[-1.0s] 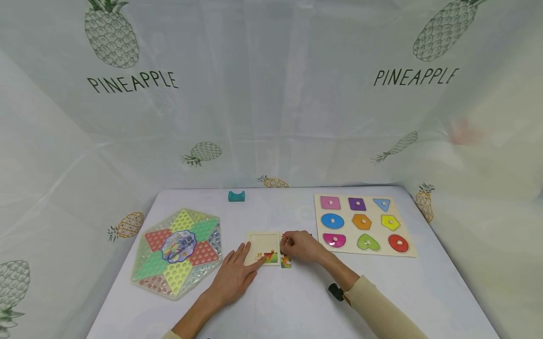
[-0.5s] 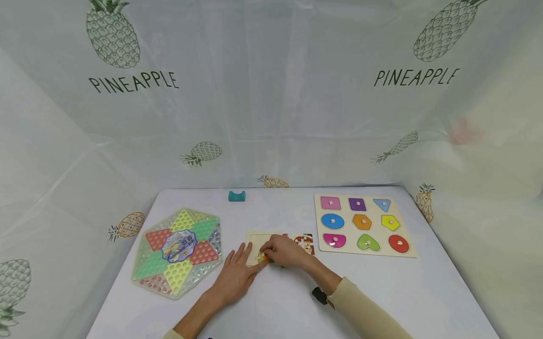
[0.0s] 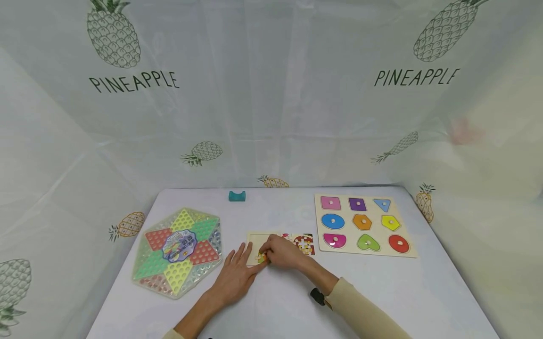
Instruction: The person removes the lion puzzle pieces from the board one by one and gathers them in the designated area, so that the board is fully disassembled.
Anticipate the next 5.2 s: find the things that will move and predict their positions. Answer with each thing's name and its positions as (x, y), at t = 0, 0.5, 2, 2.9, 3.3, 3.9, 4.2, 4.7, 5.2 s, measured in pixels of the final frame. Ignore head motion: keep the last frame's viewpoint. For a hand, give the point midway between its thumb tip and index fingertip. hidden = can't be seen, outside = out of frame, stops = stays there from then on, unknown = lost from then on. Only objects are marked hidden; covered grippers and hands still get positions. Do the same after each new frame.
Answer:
yellow and green lion puzzle piece: (262, 258) (262, 258) (296, 256) (297, 262) stops
left hand: (263, 272) (261, 272) (264, 272) (264, 272) (263, 271) (263, 272) (263, 271) (263, 269) (255, 250)
right hand: (265, 257) (262, 257) (294, 255) (298, 264) (297, 264) (296, 264) (290, 260) (273, 259) (272, 260)

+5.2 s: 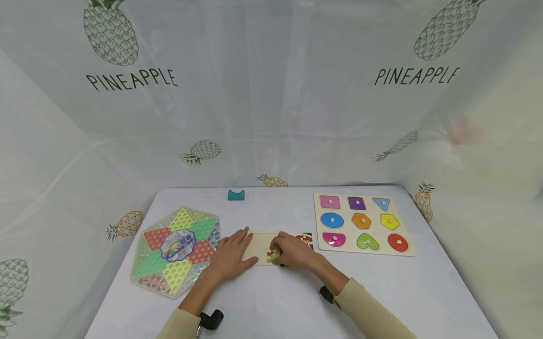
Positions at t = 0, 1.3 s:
green and red corner puzzle piece: (273, 255) (312, 262)
right hand: (272, 260) (312, 260)

